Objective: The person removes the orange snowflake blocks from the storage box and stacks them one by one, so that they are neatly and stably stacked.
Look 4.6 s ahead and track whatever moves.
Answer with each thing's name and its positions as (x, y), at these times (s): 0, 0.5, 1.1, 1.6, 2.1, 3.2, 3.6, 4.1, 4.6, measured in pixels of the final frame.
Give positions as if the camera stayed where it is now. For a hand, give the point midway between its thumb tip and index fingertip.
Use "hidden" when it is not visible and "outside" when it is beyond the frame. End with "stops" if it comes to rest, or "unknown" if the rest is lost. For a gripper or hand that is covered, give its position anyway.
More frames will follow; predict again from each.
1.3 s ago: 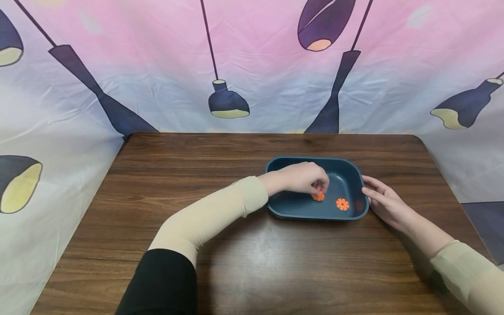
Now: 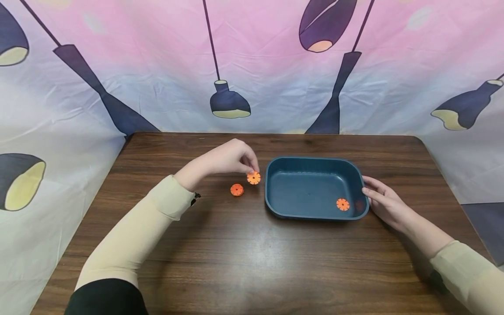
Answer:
orange snowflake block: (254, 178) (240, 183) (237, 187) stops
left hand: (249, 174) (234, 179) (230, 181) (230, 183) (234, 176) (287, 176) (307, 186) (325, 194) (329, 198)

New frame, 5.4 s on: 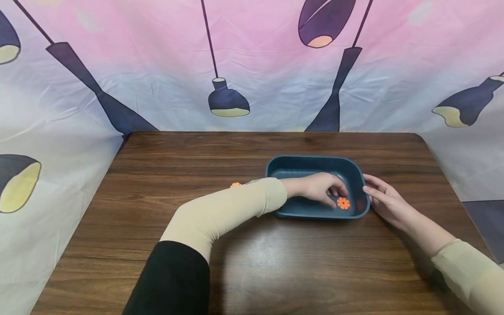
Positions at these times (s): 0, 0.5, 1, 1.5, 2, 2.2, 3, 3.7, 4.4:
orange snowflake block: (343, 203) (342, 207) (336, 209) (331, 207) (317, 200) (310, 190) (252, 176) (235, 184) (236, 187)
left hand: (337, 203) (338, 210) (336, 214) (328, 213) (315, 198) (308, 189) (248, 172) (229, 180) (229, 182)

